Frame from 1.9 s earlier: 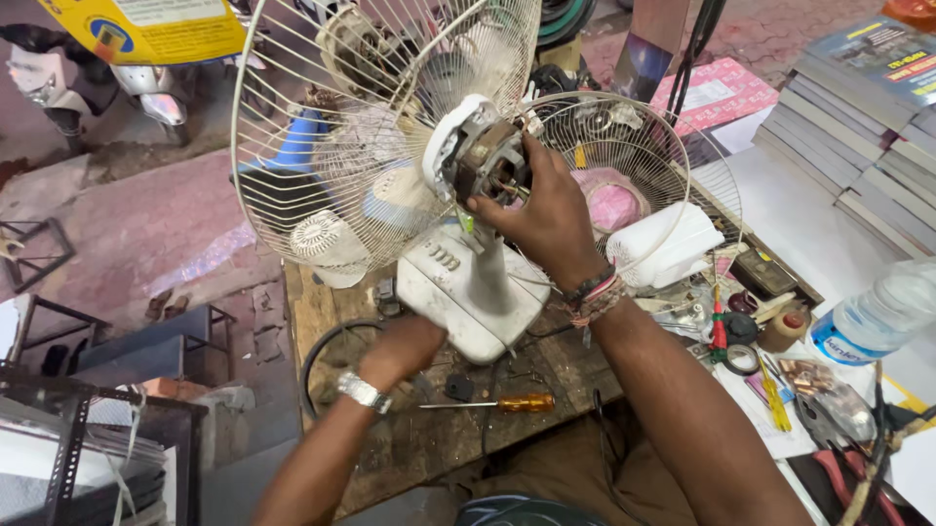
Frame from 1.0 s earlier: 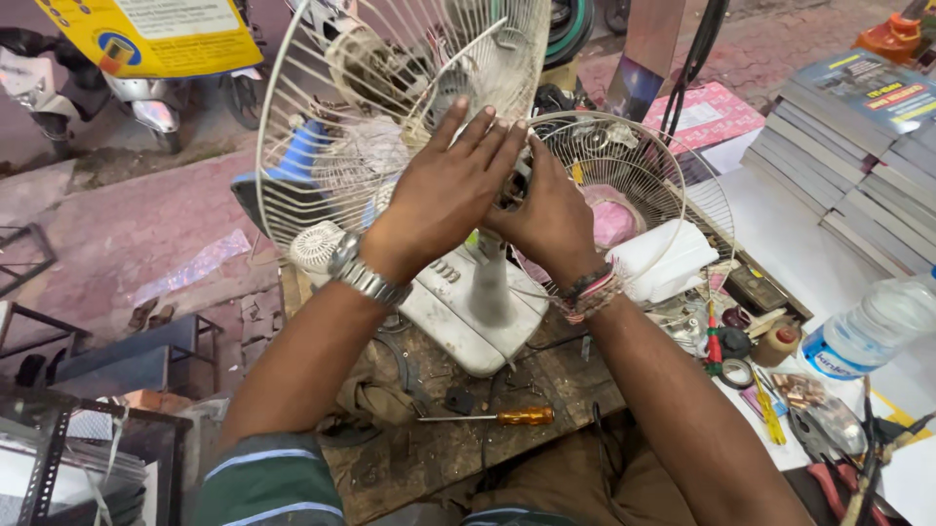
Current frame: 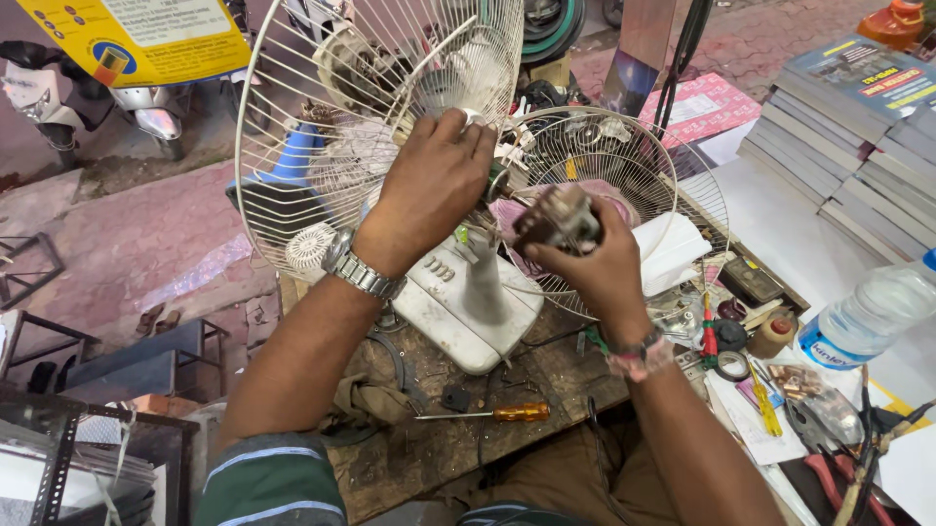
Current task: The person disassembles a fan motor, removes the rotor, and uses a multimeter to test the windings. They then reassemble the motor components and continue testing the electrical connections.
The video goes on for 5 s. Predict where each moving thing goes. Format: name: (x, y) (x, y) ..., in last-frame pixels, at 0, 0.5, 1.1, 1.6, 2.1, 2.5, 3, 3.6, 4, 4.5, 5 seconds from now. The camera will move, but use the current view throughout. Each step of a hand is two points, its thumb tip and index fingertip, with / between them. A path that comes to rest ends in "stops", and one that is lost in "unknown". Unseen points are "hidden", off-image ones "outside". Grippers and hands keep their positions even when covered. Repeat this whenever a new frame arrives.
brown motor stator with copper windings: (550, 218) (555, 297) (545, 323) (545, 324) (550, 328) (562, 326) (560, 328) (565, 343) (562, 342) (557, 332) (564, 328)
grey metal motor end cover: (579, 228) (561, 320) hidden hidden hidden (535, 321) (516, 313) (504, 306) (530, 320) (541, 306) (547, 306)
left hand: (473, 164)/(478, 131) (471, 287)/(441, 254) (502, 296)/(543, 297) (510, 295)/(541, 295) (517, 294)/(540, 295) (531, 318)/(531, 288) (532, 340)/(506, 283) (532, 336)/(472, 271) (520, 339)/(545, 323) (530, 337)/(522, 296) (539, 347)/(517, 288)
right hand: (532, 253)/(571, 208) (533, 322)/(578, 278) (514, 359)/(583, 292) (522, 364)/(585, 286) (521, 357)/(583, 298) (528, 364)/(592, 288) (543, 349)/(580, 293) (548, 367)/(607, 297) (535, 362)/(606, 320) (579, 355)/(591, 321) (591, 347)/(590, 320)

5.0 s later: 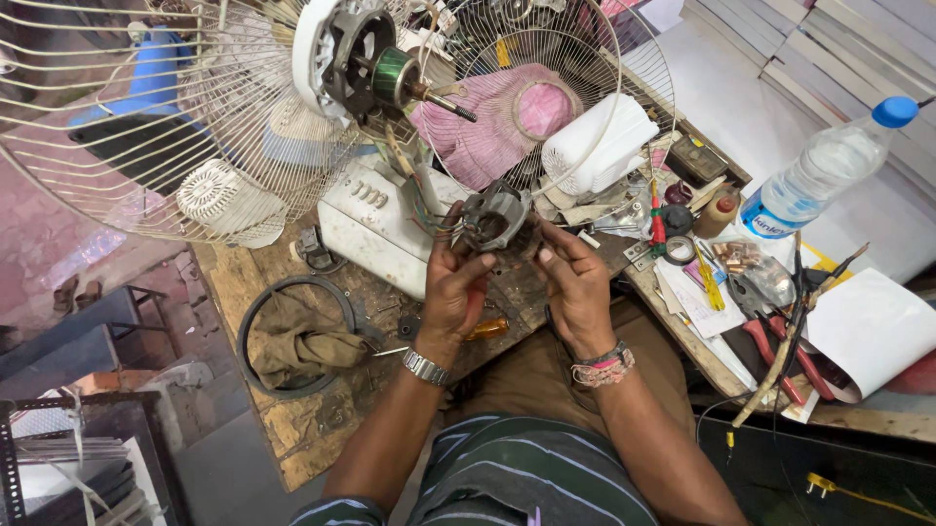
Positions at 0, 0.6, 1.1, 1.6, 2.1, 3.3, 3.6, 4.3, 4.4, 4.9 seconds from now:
brown motor stator with copper windings: (515, 238) (510, 238) (511, 237) (501, 238) (501, 242) (500, 241) (509, 250) (503, 266) (504, 265) (532, 246)
grey metal motor end cover: (494, 218) (497, 220) (493, 214) (484, 219) (488, 206) (492, 207) (494, 222) (461, 215) (460, 216) (494, 249)
left hand: (492, 262)/(461, 202) (498, 263)/(455, 200) (487, 258)/(449, 199) (476, 252)/(459, 204) (474, 233)/(466, 212) (474, 235)/(481, 222) (493, 245)/(481, 214) (470, 233)/(415, 199) (469, 234)/(411, 200) (489, 253)/(503, 241)
right hand: (544, 253)/(540, 225) (524, 252)/(535, 221) (519, 257)/(535, 219) (520, 259)/(529, 233) (532, 253)/(533, 229) (527, 261)/(551, 218) (513, 271)/(525, 229) (514, 275)/(534, 246) (512, 278)/(532, 246) (519, 277)/(556, 248)

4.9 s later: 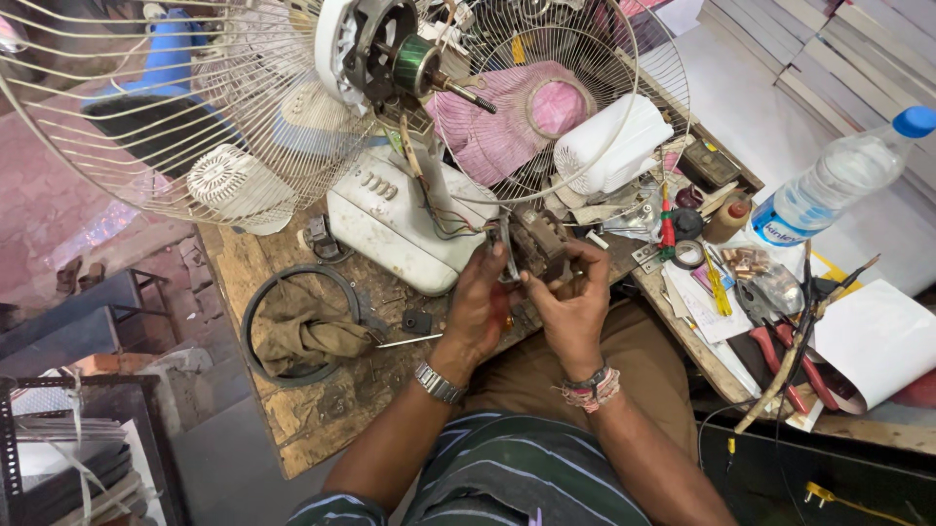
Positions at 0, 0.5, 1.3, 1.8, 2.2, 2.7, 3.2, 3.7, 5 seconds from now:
brown motor stator with copper windings: (540, 244) (531, 241) (530, 236) (529, 236) (527, 233) (526, 237) (545, 255) (527, 266) (518, 277)
grey metal motor end cover: (502, 245) (491, 234) (482, 225) (480, 224) (480, 223) (488, 229) (481, 226) (468, 221) (476, 202)
left hand: (497, 249)/(510, 238) (502, 246)/(495, 220) (509, 249)/(487, 210) (502, 240)/(489, 212) (497, 235)/(498, 219) (493, 236)/(508, 221) (513, 255)/(464, 197) (491, 241)/(454, 193) (498, 269)/(505, 245)
right hand: (525, 275)/(564, 247) (522, 277)/(555, 243) (523, 271)/(534, 246) (525, 270)/(548, 254) (525, 269)/(537, 256) (520, 274)/(560, 232) (522, 279)/(561, 227) (517, 281)/(531, 242) (540, 267)/(532, 247)

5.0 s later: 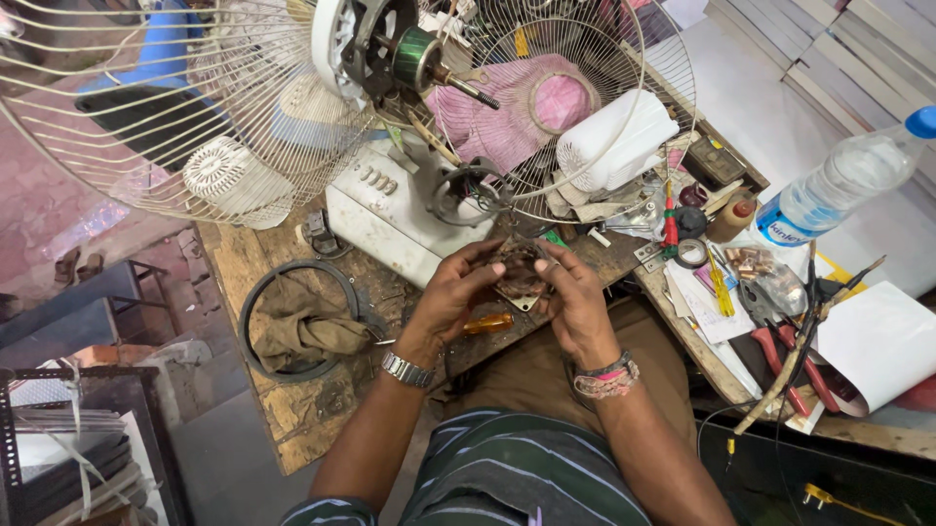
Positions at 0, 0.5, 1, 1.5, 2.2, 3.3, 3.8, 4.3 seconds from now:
brown motor stator with copper windings: (519, 275) (534, 265) (530, 285) (537, 307) (527, 279) (472, 268) stops
grey metal motor end cover: (471, 193) (471, 193) (489, 217) (499, 220) (479, 219) (464, 227) (458, 239) (464, 235)
left hand: (499, 267)/(506, 242) (454, 228)/(450, 215) (471, 175)/(460, 176) (477, 170)/(466, 176) (470, 180)/(461, 179) (464, 189)/(460, 192) (465, 190)/(461, 194) (462, 180)/(456, 181)
right hand: (542, 265)/(533, 244) (538, 268)/(549, 241) (526, 292)/(533, 264) (538, 320)/(546, 283) (521, 285)/(532, 255) (473, 240)/(485, 222) (477, 232)/(482, 223) (482, 231)/(488, 226)

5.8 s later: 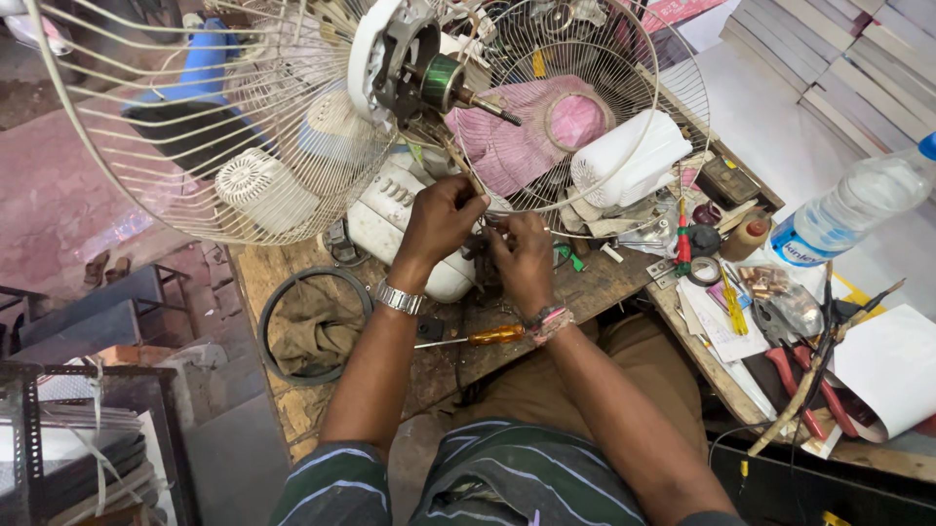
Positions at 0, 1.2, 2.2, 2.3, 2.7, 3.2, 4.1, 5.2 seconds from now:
brown motor stator with copper windings: (486, 278) (486, 278) (541, 295) (539, 294) (505, 293) (517, 294) (580, 283) (567, 283)
grey metal motor end cover: (477, 245) (478, 264) (503, 275) (506, 273) (484, 262) (478, 257) (391, 280) (390, 276)
left hand: (484, 198)/(475, 198) (486, 190)/(478, 184) (515, 307)/(488, 250) (514, 298)/(494, 244) (490, 292)/(478, 247) (502, 279)/(469, 242) (416, 291)/(367, 266) (544, 250)/(544, 247)
right hand: (487, 230)/(497, 225) (494, 234)/(497, 233) (542, 269)/(538, 259) (533, 274)/(530, 264) (484, 310)/(512, 249) (505, 322)/(516, 261) (566, 310)/(590, 251) (565, 240)/(560, 244)

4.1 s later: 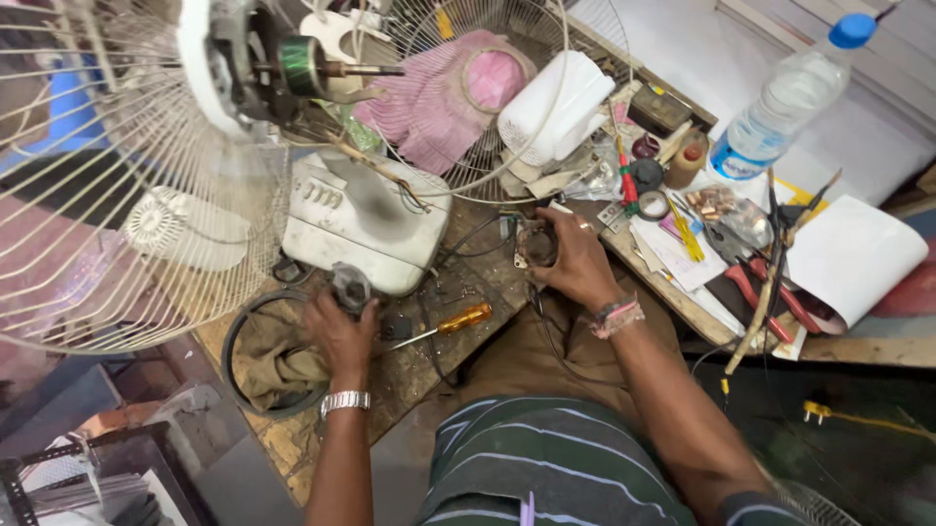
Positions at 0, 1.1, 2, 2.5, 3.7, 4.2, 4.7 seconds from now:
brown motor stator with copper windings: (537, 244) (524, 248) (518, 247) (527, 245) stops
pair of taped test probes with leads: (772, 270) (772, 270) (772, 270) (772, 270) (769, 281) (772, 259) (798, 282)
left hand: (380, 289)/(324, 277) (497, 218)/(496, 214) (507, 207)/(509, 210) (492, 275)/(471, 254) (549, 403)/(531, 386) (569, 369)/(567, 361) (571, 369)/(573, 359)
right hand: (532, 272)/(541, 209) (513, 204)/(510, 209) (501, 206)/(506, 204) (540, 268)/(555, 248) (722, 320)/(753, 310) (750, 302)/(766, 296) (758, 309)/(761, 308)

